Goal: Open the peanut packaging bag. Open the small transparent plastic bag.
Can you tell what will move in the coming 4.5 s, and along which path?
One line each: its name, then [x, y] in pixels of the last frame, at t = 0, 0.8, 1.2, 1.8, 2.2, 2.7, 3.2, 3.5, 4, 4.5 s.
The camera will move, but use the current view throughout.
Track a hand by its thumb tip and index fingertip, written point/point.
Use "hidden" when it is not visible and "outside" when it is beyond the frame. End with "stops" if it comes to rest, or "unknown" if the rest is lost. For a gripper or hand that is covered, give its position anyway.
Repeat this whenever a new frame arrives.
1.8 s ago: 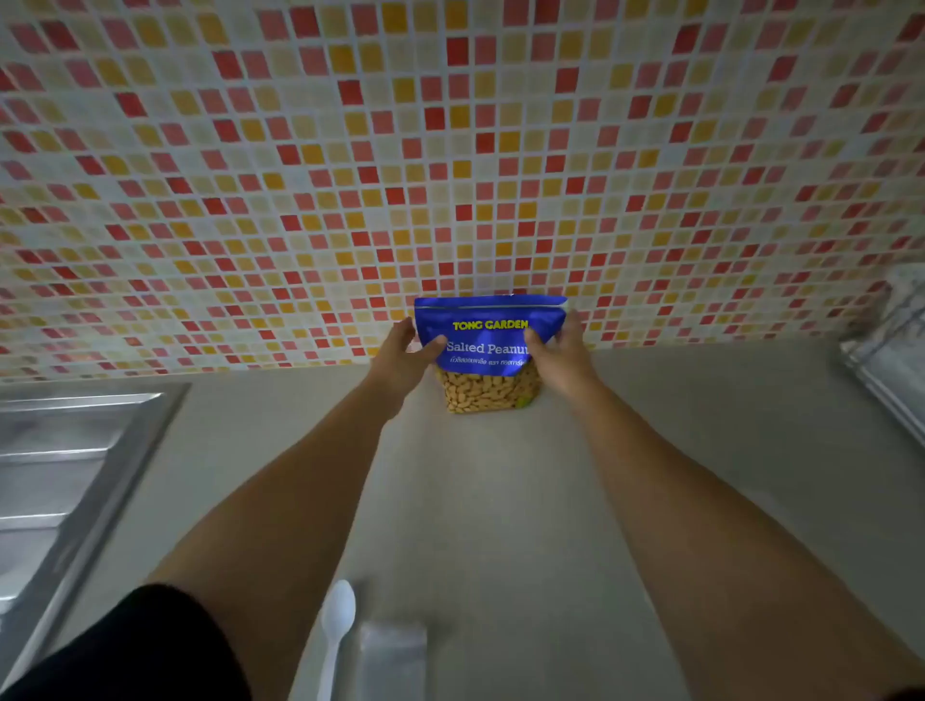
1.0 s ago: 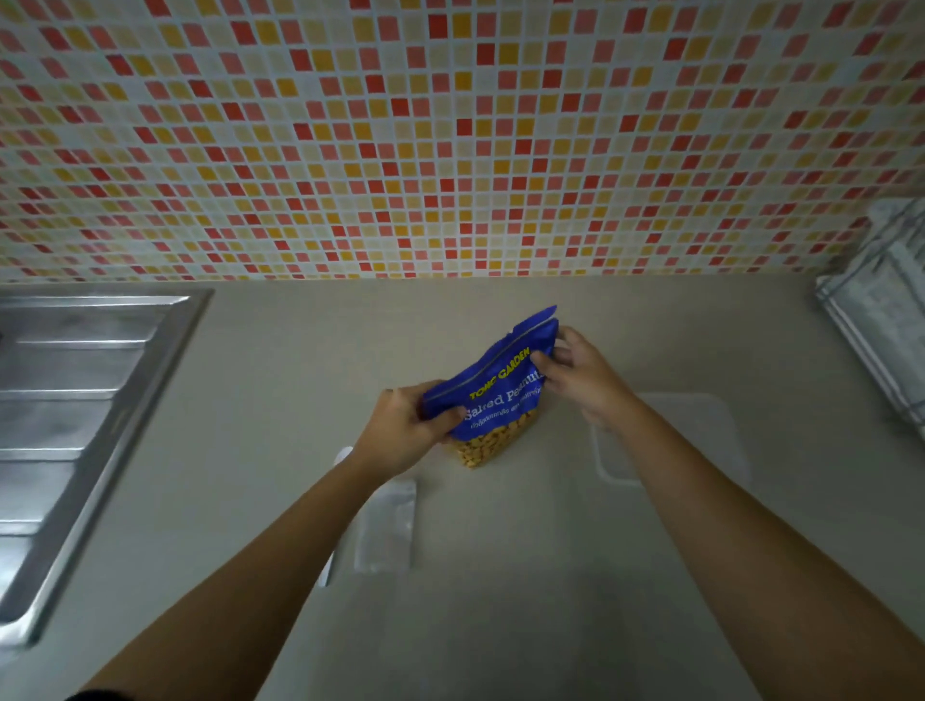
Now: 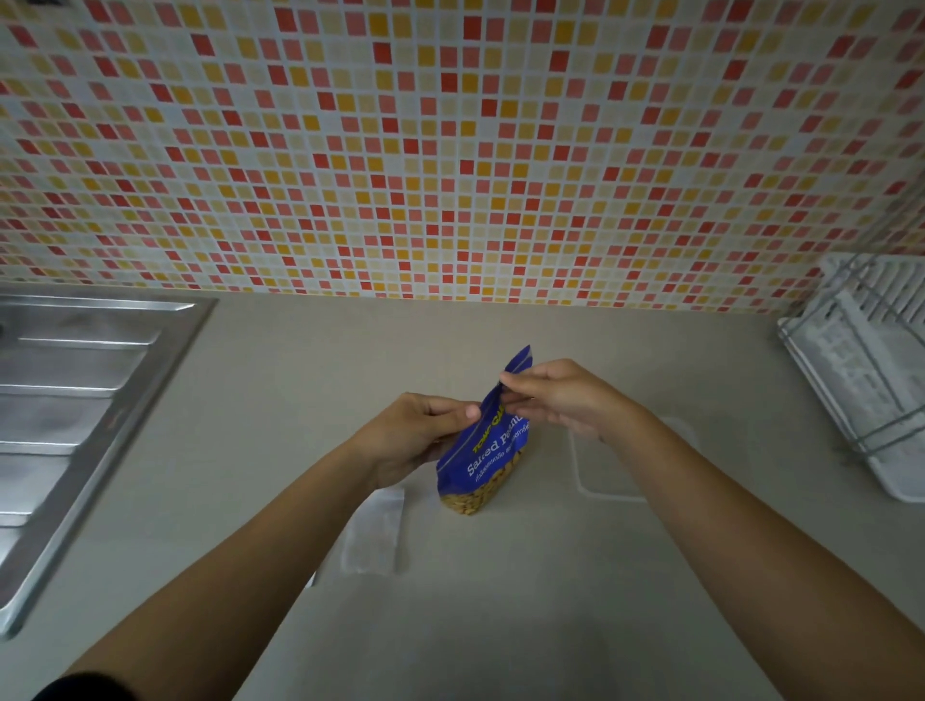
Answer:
blue salted peanut pouch: [484, 441] [485, 443] [485, 443] [484, 444] [483, 441] [487, 441] [470, 401] stops
left hand: [474, 410]/[490, 413] [488, 397]/[488, 408] [492, 398]/[485, 405] [463, 373]/[463, 375] [446, 361]/[447, 362] [436, 454]/[445, 454] [419, 397]/[429, 394] [415, 404]/[427, 410] [401, 419]/[403, 396] [367, 524]/[343, 511]
right hand: [498, 378]/[496, 388] [510, 388]/[507, 394] [501, 381]/[500, 398] [526, 401]/[536, 419] [537, 434]/[555, 441] [541, 426]/[522, 405] [503, 425]/[504, 396] [499, 428]/[495, 398] [495, 450]/[521, 415] [429, 572]/[457, 523]

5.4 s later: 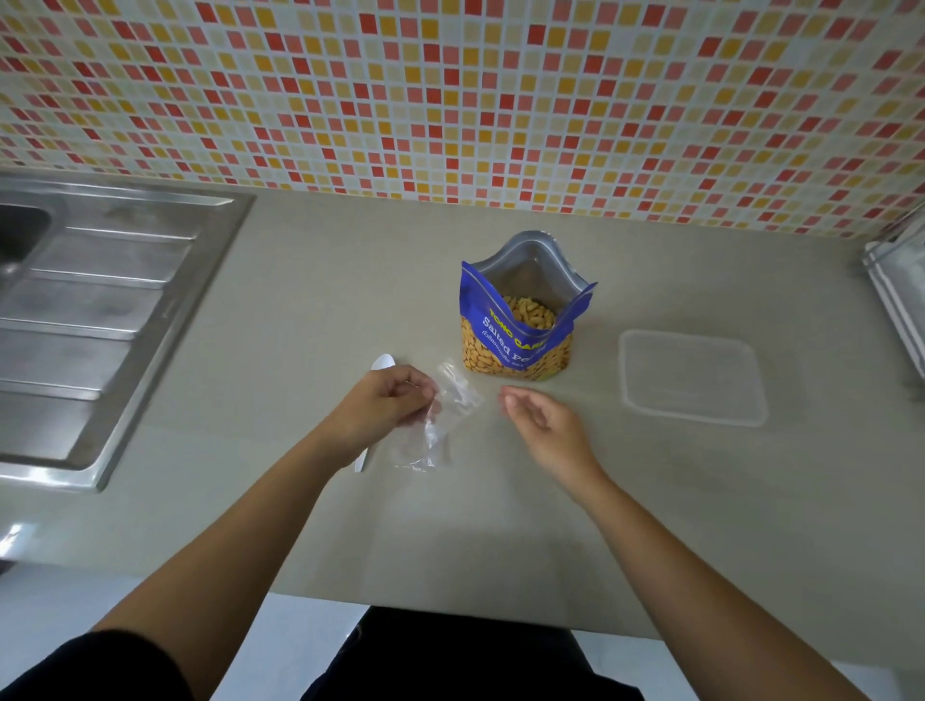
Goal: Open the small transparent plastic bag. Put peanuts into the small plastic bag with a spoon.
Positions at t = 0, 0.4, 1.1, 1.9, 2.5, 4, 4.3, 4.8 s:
white plastic spoon: [371, 405] [371, 405] [371, 405] [371, 405] [371, 405] [362, 355] [470, 222] [504, 269]
small clear zip bag: [445, 402] [458, 424] [480, 414] [479, 412] [495, 402] [533, 404] [586, 349] [627, 291]
left hand: [428, 391]/[435, 397] [447, 413]/[450, 411] [461, 398]/[454, 385] [461, 409]/[476, 414] [472, 392]/[475, 400] [369, 356]/[362, 370] [429, 236]/[449, 231] [531, 265]/[529, 252]
right hand: [503, 403]/[495, 396] [483, 413]/[478, 393] [496, 404]/[504, 387] [485, 400]/[493, 382] [485, 422]/[491, 374] [507, 417]/[530, 356] [554, 347]/[592, 293] [586, 283]/[626, 218]

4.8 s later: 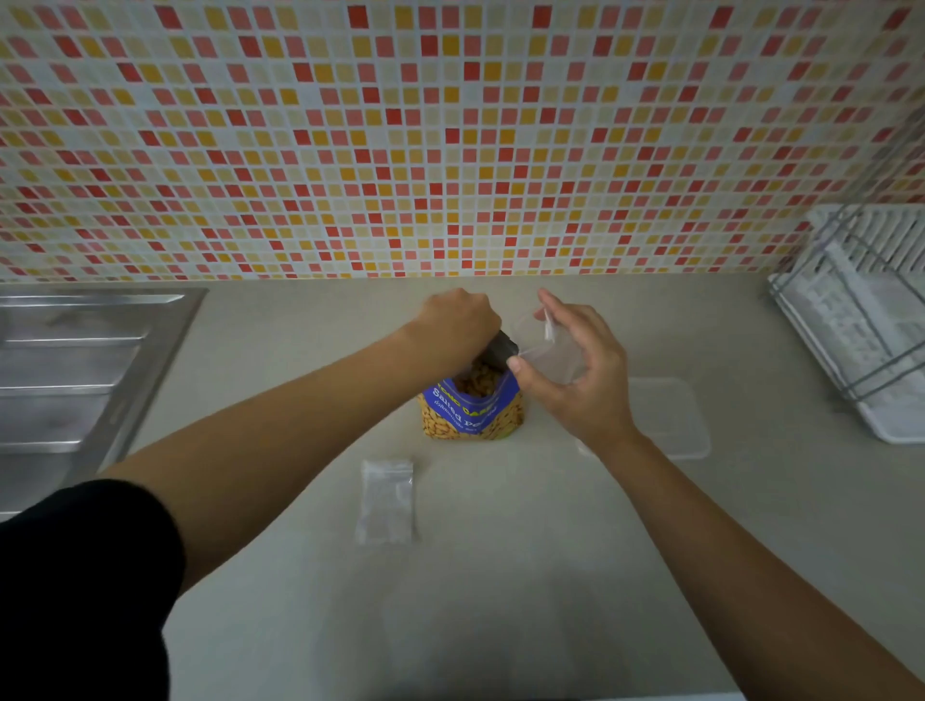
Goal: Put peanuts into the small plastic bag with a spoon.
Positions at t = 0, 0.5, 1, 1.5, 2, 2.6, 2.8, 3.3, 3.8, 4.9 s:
white plastic spoon: [438, 348] [468, 372] [470, 360] [441, 340] [453, 345] [466, 352] [462, 349] [425, 339] [443, 310] [420, 277]
small clear zip bag: [551, 357] [564, 347] [558, 352] [551, 351] [559, 348] [559, 348] [553, 354] [525, 358] [511, 355] [539, 337]
left hand: [470, 337]/[467, 324] [466, 330]/[453, 334] [448, 319]/[445, 333] [406, 307]/[418, 317] [472, 356]/[466, 360] [442, 320]/[447, 333] [426, 323]/[437, 332] [381, 315]/[399, 323] [409, 274]/[424, 282] [400, 244]/[404, 252]
right hand: [514, 353]/[541, 292] [531, 350]/[560, 291] [526, 359]/[552, 301] [521, 360]/[540, 296] [529, 357]/[547, 294] [530, 355]/[549, 291] [523, 363]/[541, 297] [496, 371]/[513, 309] [479, 364]/[502, 304] [506, 336]/[533, 284]

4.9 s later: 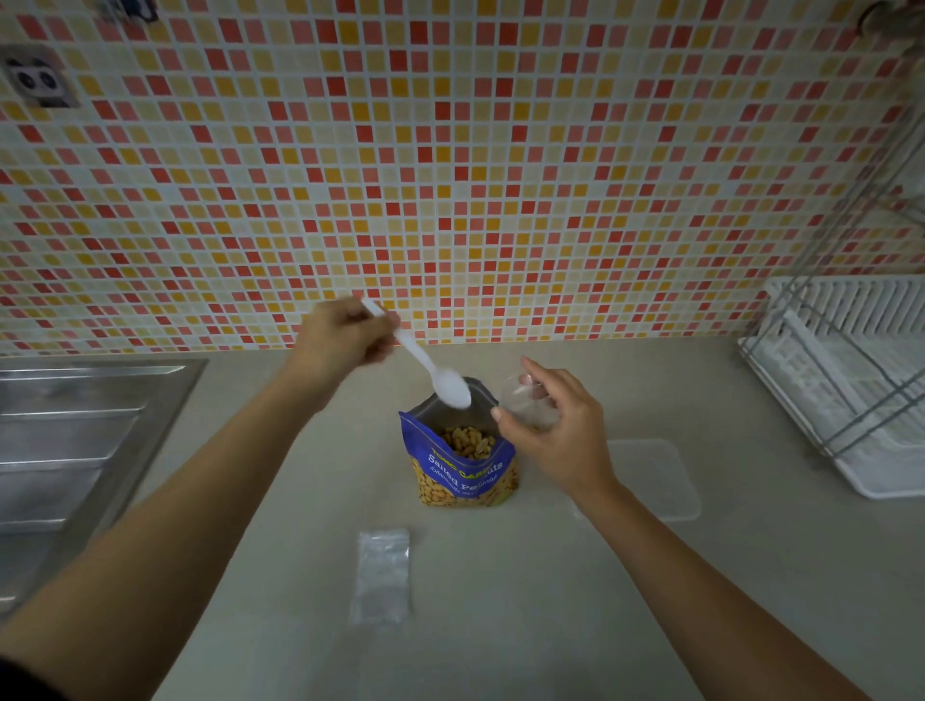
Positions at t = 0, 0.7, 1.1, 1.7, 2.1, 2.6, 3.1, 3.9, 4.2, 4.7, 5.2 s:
white plastic spoon: [421, 356] [467, 423] [464, 419] [440, 405] [422, 382] [453, 361] [470, 332] [437, 410] stops
small clear zip bag: [529, 406] [550, 406] [547, 405] [540, 408] [516, 419] [497, 410] [495, 403] [501, 398] [496, 399] [497, 402] [491, 420]
left hand: [401, 324]/[405, 331] [449, 386]/[457, 394] [437, 380]/[447, 386] [385, 383]/[399, 387] [363, 359]/[376, 364] [424, 305]/[431, 313] [470, 263]/[475, 263] [462, 350]/[467, 356] [477, 380]/[478, 384] [485, 385]/[480, 391] [469, 370]/[472, 376]
right hand: [499, 405]/[521, 357] [522, 405]/[543, 358] [519, 406]/[540, 357] [509, 413]/[532, 361] [487, 431]/[508, 373] [468, 417]/[493, 364] [468, 402]/[489, 353] [472, 401]/[502, 346] [463, 406]/[494, 349] [465, 407]/[497, 348] [500, 401]/[499, 373]

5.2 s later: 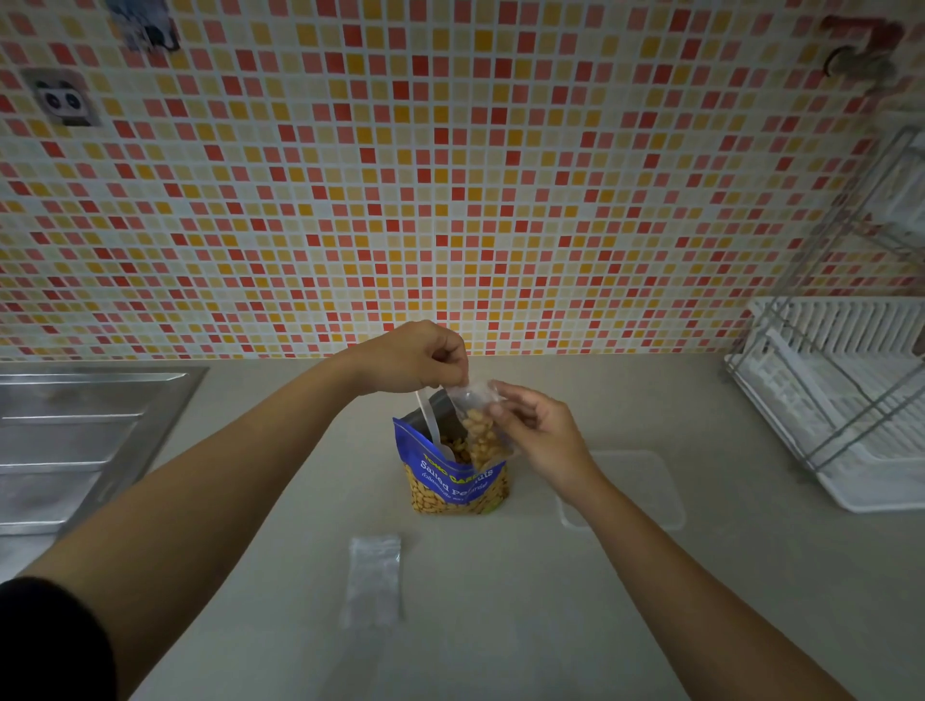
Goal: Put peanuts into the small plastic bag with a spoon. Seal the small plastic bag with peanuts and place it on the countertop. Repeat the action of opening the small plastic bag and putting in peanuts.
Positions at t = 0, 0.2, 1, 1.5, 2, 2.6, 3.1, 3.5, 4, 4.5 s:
small clear zip bag: [481, 426] [523, 417] [700, 590] [691, 628] [679, 624] stops
small clear zip bag: [373, 580] [373, 580] [373, 580] [373, 580] [373, 580] [370, 573] [375, 578] [419, 483] [453, 419] [470, 375]
left hand: [460, 377]/[463, 383] [517, 370]/[517, 367] [671, 603]/[677, 603] [659, 617]/[658, 624] [425, 576]/[417, 571] [360, 586]/[338, 582] [367, 578]/[353, 593] [395, 492]/[407, 488] [443, 414]/[441, 408] [446, 349]/[439, 336]
right hand: [490, 408]/[490, 381] [537, 405]/[537, 389] [706, 577]/[697, 580] [687, 596]/[694, 591] [508, 577]/[505, 560] [465, 608]/[482, 562] [467, 598]/[480, 558] [476, 470]/[470, 454] [479, 403]/[466, 372] [491, 357]/[489, 330]

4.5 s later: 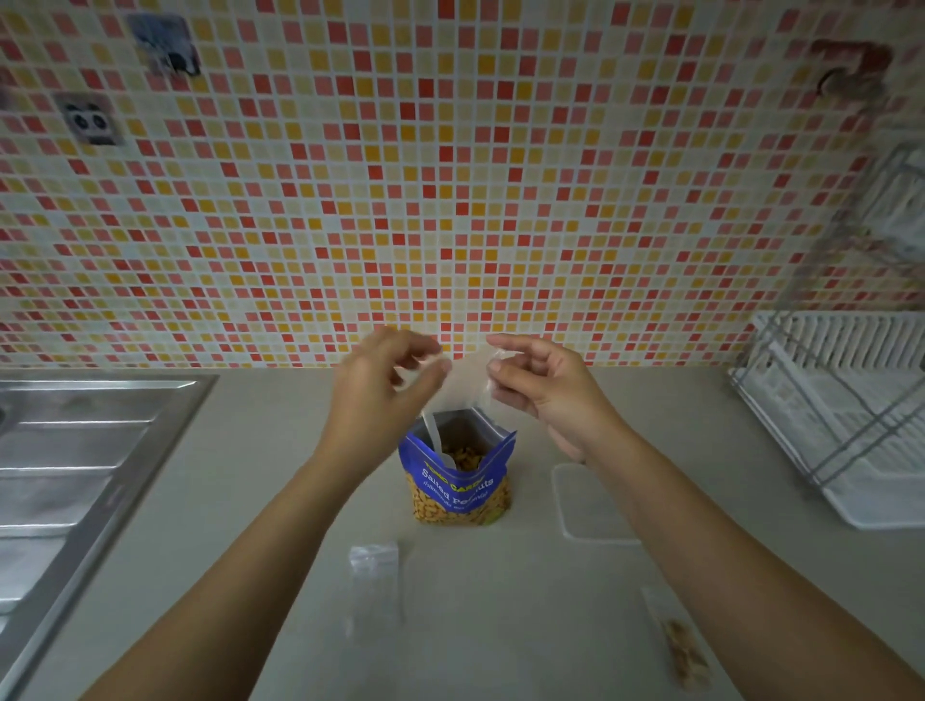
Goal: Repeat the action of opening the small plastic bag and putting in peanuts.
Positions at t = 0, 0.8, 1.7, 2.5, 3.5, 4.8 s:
white plastic spoon: [435, 435] [435, 435] [435, 435] [435, 435] [433, 445] [462, 446]
small clear zip bag: [470, 383] [471, 389] [464, 384] [482, 395] [526, 406] [545, 411]
left hand: [446, 357]/[440, 345] [467, 370]/[471, 374] [447, 367]/[452, 373] [454, 380]/[462, 379] [440, 419]/[435, 408] [449, 416]/[441, 426]
right hand: [490, 366]/[488, 339] [478, 353]/[491, 354] [468, 366]/[476, 354] [447, 426]/[469, 351] [495, 420]/[506, 359] [513, 424]/[535, 361]

